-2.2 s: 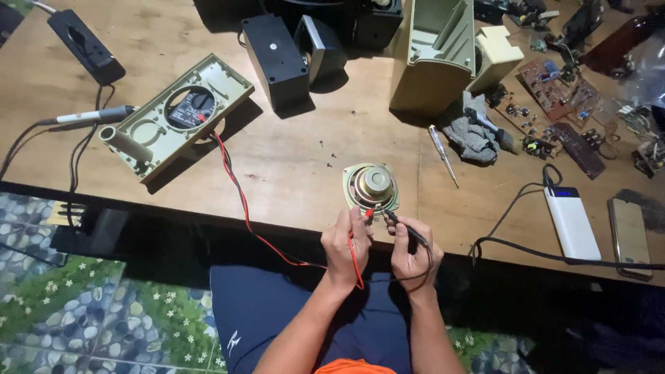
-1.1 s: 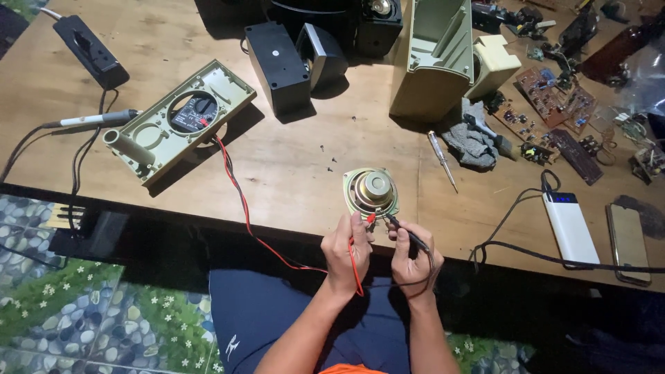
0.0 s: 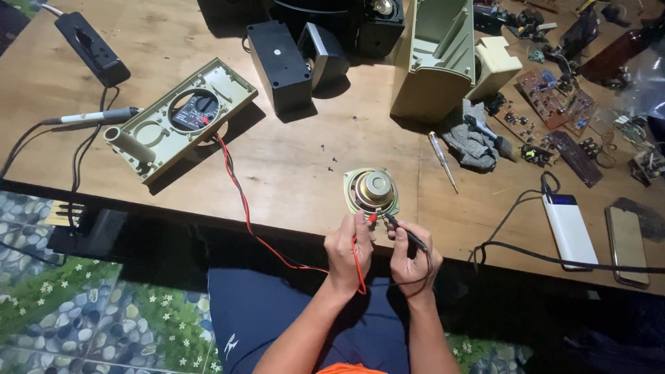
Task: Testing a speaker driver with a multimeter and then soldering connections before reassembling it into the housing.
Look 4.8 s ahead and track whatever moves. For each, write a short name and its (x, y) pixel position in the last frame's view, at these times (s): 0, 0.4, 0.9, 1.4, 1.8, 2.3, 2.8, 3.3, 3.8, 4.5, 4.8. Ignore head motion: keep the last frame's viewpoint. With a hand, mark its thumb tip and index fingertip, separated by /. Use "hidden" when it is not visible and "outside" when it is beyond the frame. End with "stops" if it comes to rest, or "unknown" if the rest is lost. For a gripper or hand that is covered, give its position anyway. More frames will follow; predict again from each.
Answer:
red multimeter probe: (368, 223) (367, 223) (366, 223) (368, 224) (367, 224) (368, 224) (369, 225) (369, 224) (359, 226) (220, 186) (211, 169)
black multimeter probe: (407, 232) (408, 232) (407, 232) (407, 232) (407, 232) (407, 232) (406, 233) (404, 232) (409, 235) (260, 182) (244, 174)
left hand: (360, 216)/(368, 231) (360, 216)/(367, 231) (358, 216)/(365, 230) (360, 216)/(367, 231) (360, 216)/(367, 230) (361, 216)/(368, 230) (362, 217)/(369, 232) (363, 216)/(369, 232) (356, 220)/(359, 234) (248, 192)/(241, 182) (240, 196)/(226, 154)
right hand: (402, 227)/(398, 223) (401, 227)/(399, 223) (401, 228)/(399, 223) (400, 227)/(398, 224) (401, 227)/(398, 223) (400, 227)/(398, 224) (399, 227)/(396, 224) (398, 226)/(396, 223) (403, 230)/(401, 227) (256, 198)/(253, 172) (240, 175)/(230, 158)

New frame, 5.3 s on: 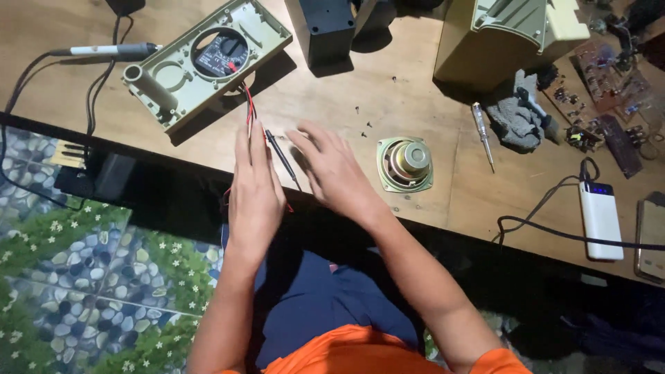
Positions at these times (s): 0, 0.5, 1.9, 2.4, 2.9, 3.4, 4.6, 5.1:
round metal speaker driver: (405, 164) (407, 165) (422, 168) (506, 183) (436, 187) (430, 185) stops
beige speaker front panel: (208, 62) (208, 62) (210, 59) (380, 184) (415, 188) (411, 186) stops
left hand: (268, 165)/(259, 122) (322, 237)/(311, 204) (142, 40)/(159, 79) (334, 173)/(334, 202) (393, 175)/(382, 200) (391, 168)/(378, 195) stops
right hand: (300, 162)/(286, 135) (402, 178)/(427, 145) (430, 178)/(456, 151) (509, 197)/(560, 178) (440, 194)/(466, 166) (430, 190)/(455, 164) (426, 187)/(455, 162) (424, 189)/(452, 164)

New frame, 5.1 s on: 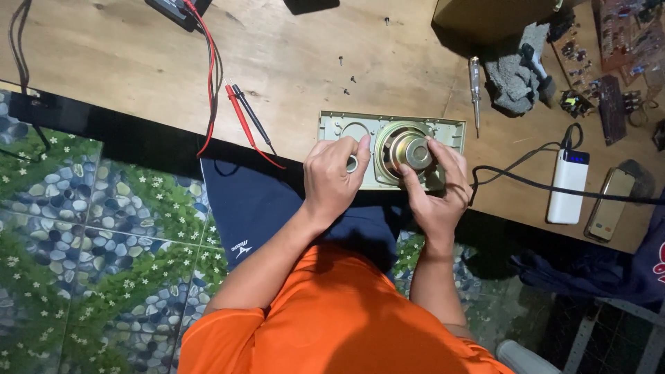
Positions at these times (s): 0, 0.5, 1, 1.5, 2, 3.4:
round metal speaker driver: (405, 153) (406, 153) (394, 148) (389, 154) (386, 155) (385, 149)
beige speaker front panel: (391, 152) (391, 152) (378, 149) (369, 154) (364, 155) (365, 150)
small black screw: (341, 60) (341, 60) (341, 60) (341, 60) (356, 54) (394, 119)
left hand: (368, 140)/(354, 168) (369, 140)/(353, 168) (352, 136)/(339, 165) (345, 140)/(330, 166) stops
right hand: (402, 162)/(434, 141) (403, 162)/(435, 139) (395, 162)/(429, 126) (353, 69)/(354, 50) (359, 51)/(359, 52) (396, 125)/(393, 119)

